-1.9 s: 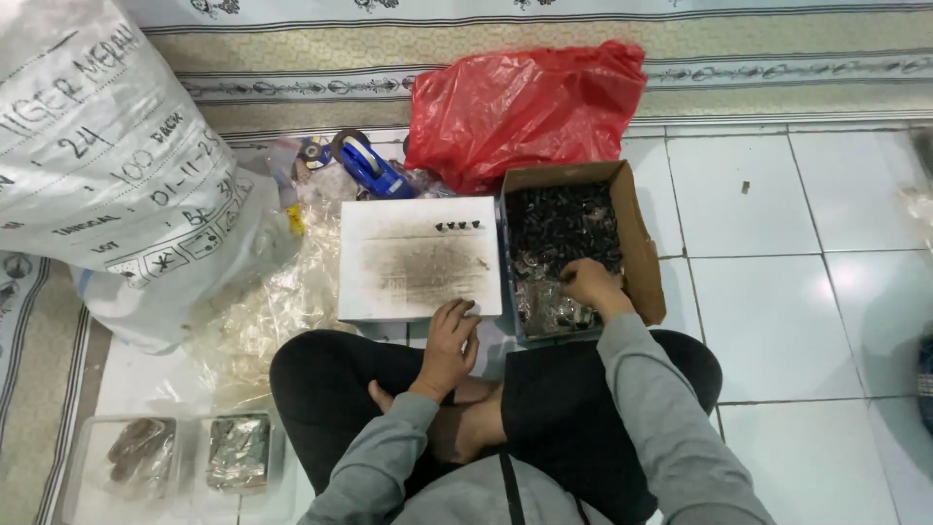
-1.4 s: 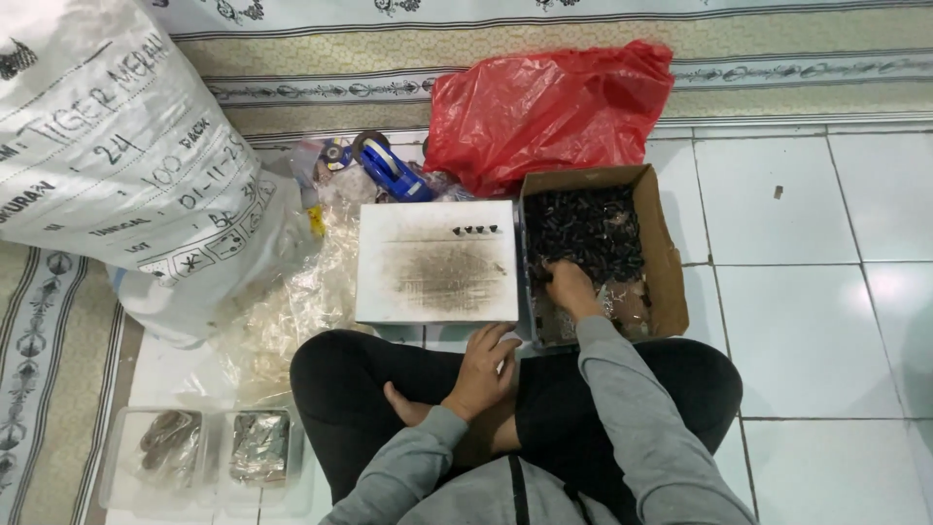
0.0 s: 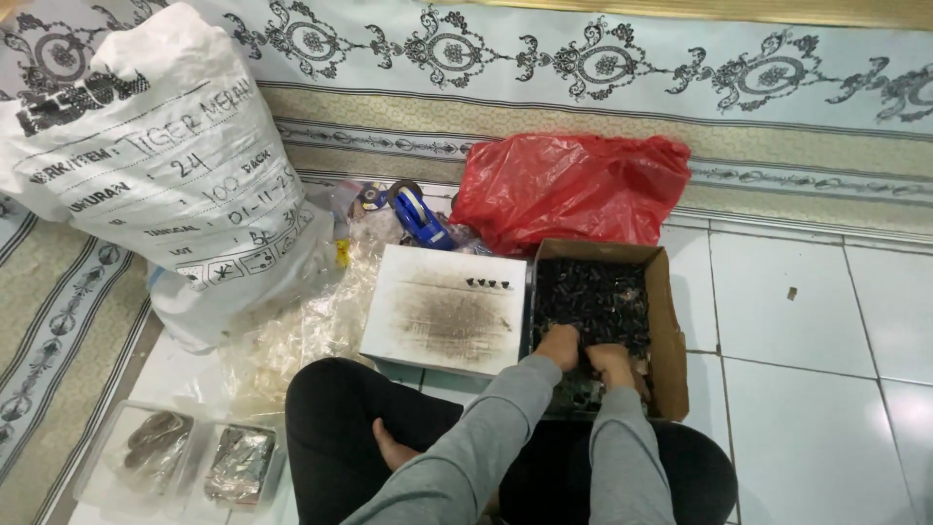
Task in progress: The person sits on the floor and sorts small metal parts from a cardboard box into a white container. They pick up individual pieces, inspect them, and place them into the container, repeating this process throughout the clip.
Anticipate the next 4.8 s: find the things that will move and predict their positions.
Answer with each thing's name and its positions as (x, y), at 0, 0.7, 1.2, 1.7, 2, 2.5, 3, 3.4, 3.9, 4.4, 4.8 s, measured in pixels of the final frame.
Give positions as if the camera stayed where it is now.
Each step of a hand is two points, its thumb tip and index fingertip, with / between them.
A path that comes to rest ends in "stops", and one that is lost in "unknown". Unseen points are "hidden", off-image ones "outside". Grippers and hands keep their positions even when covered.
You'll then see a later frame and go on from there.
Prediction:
small black and metal part: hidden (550, 327) (484, 344) (468, 342) (459, 292) (466, 277) stops
left hand: (571, 346)/(576, 355) (539, 332)/(540, 322) (480, 349)/(484, 338) (470, 343)/(473, 335) (439, 301)/(443, 286) (455, 297)/(455, 274) (459, 298)/(458, 278) (481, 310)/(485, 290) (567, 351)/(570, 347) (577, 327)/(580, 336) (564, 324)/(564, 328)
right hand: (591, 354)/(592, 367) (568, 321)/(571, 322) (493, 346)/(494, 344) (476, 344)/(476, 342) (465, 294)/(466, 290) (470, 279)/(472, 275) (473, 284)/(472, 273) (576, 273)/(582, 268) (584, 339)/(580, 324) (588, 329)/(583, 323) (595, 318)/(594, 319)

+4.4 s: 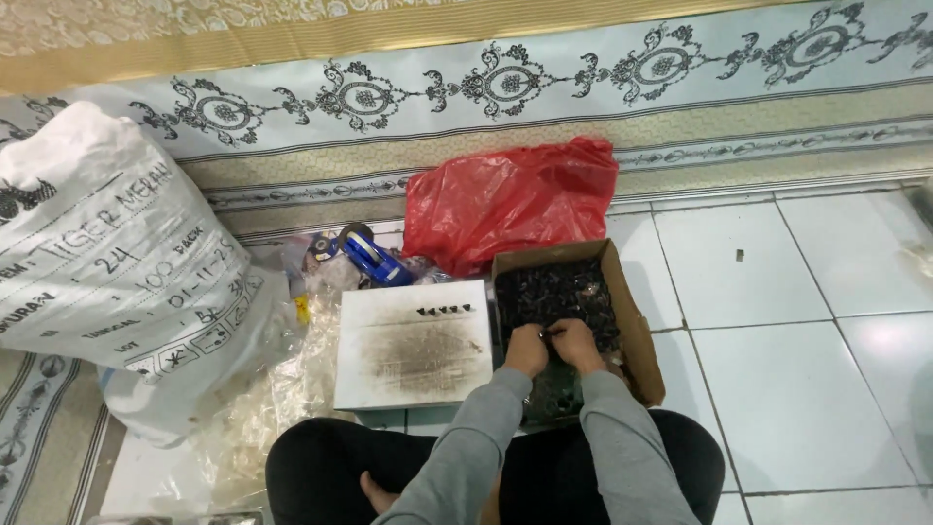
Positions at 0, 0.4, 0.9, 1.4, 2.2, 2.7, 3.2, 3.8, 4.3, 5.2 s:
small black and metal part: hidden hidden hidden hidden hidden hidden (524, 322) (484, 365) (386, 438) (385, 432)
left hand: (539, 336)/(544, 344) (528, 336)/(530, 339) (525, 308)/(523, 304) (524, 315)/(524, 311) (530, 317)/(526, 310) (529, 326)/(529, 319) (535, 322)/(533, 321) (478, 371)/(481, 355) (393, 442)/(393, 422) (384, 440)/(384, 425)
right hand: (553, 335)/(548, 329) (557, 323)/(557, 324) (552, 341)/(547, 332) (555, 345)/(547, 338) (554, 330)/(555, 323) (552, 350)/(549, 351) (553, 332)/(551, 333) (497, 362)/(490, 368) (401, 431)/(398, 433) (409, 430)/(407, 427)

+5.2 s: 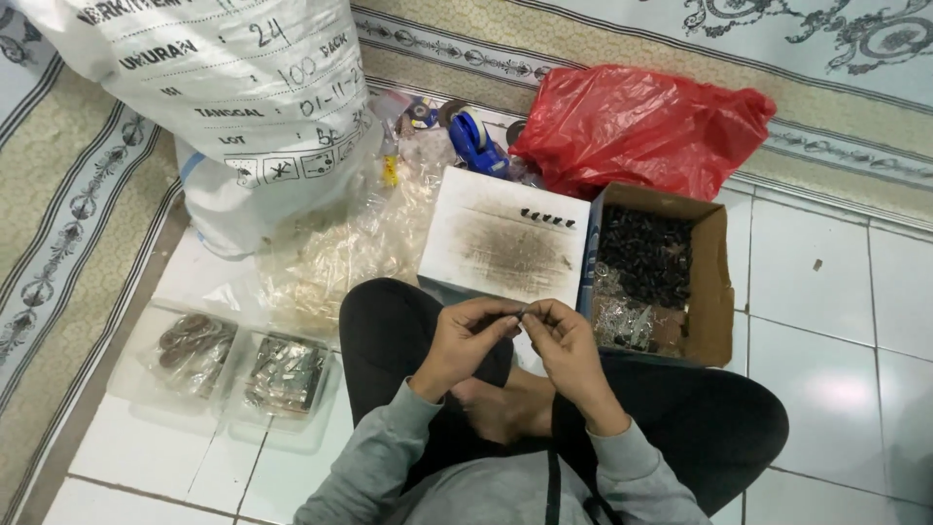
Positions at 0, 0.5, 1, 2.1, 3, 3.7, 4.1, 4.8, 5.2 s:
small black and metal part: (520, 312) (510, 260) (507, 208) stops
small black and metal part: hidden hidden hidden hidden hidden hidden (639, 274) (546, 333) (528, 339)
left hand: (517, 319)/(522, 305) (493, 272)/(496, 252) (501, 232)/(493, 205) (591, 260)/(598, 245) (624, 265)/(621, 268) (615, 279)/(611, 279) (640, 280)/(637, 274) (539, 338)/(544, 322) (522, 350)/(525, 331)
right hand: (527, 318)/(523, 316) (512, 261)/(516, 258) (510, 214)/(511, 209) (654, 273)/(658, 266) (639, 275)/(634, 271) (627, 278)/(621, 283) (641, 270)/(639, 275) (578, 327)/(571, 325) (543, 340)/(534, 339)

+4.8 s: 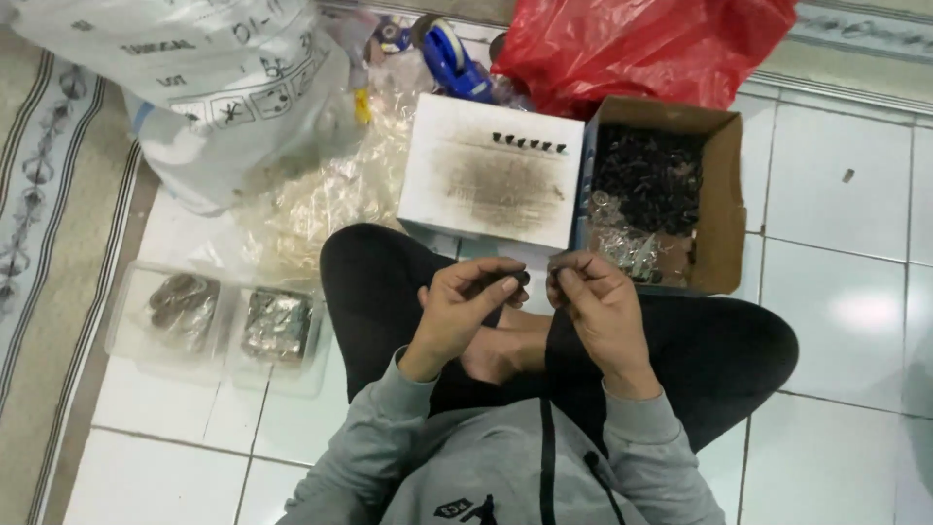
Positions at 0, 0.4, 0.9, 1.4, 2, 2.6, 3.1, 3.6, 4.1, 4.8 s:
small black and metal part: (522, 277) (501, 285) (510, 283) (493, 249) (480, 151) (477, 141) (485, 134) stops
left hand: (514, 283)/(520, 265) (494, 297)/(496, 277) (506, 294)/(508, 278) (496, 252)/(497, 241) (460, 181)/(452, 155) (470, 166)/(463, 137) (468, 168)/(464, 143) (602, 205)/(601, 195) (633, 185)/(636, 168) (643, 187)/(647, 184)
right hand: (559, 268)/(553, 266) (518, 285)/(510, 284) (516, 283)/(513, 285) (494, 248)/(495, 249) (483, 153)/(482, 147) (481, 145)/(480, 137) (511, 134)/(514, 121) (650, 232)/(657, 226) (666, 218)/(661, 214) (668, 208)/(666, 204)

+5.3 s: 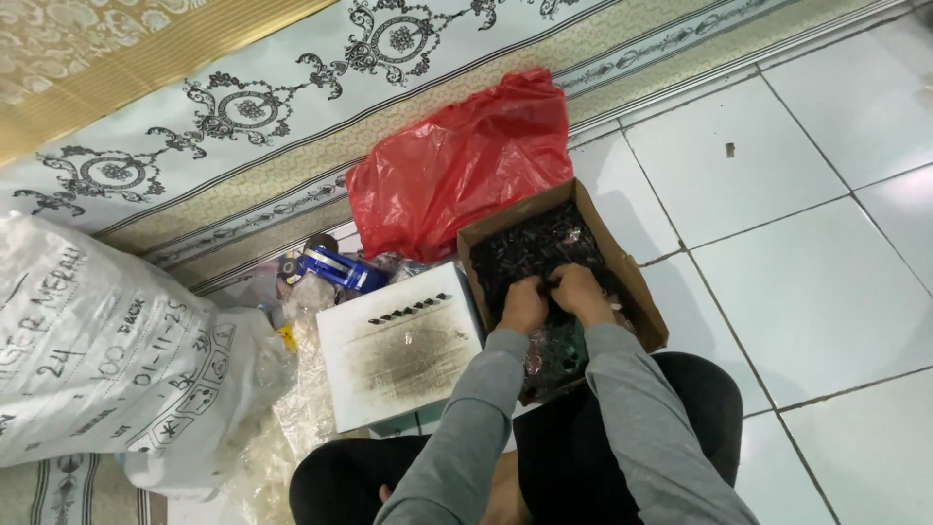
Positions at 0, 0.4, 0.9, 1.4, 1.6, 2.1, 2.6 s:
small black and metal part: hidden hidden hidden (464, 385) (418, 445) (386, 496) (395, 483)
left hand: (541, 296)/(545, 292) (541, 304)/(542, 295) (541, 311)/(541, 305) (461, 388)/(468, 373) (408, 454)/(416, 435) (375, 502)/(380, 487) (394, 489)/(396, 476)
right hand: (554, 286)/(552, 277) (549, 295)/(551, 294) (562, 296)/(564, 311) (518, 343)/(517, 342) (454, 436)/(452, 431) (393, 491)/(395, 488) (395, 481)/(398, 479)

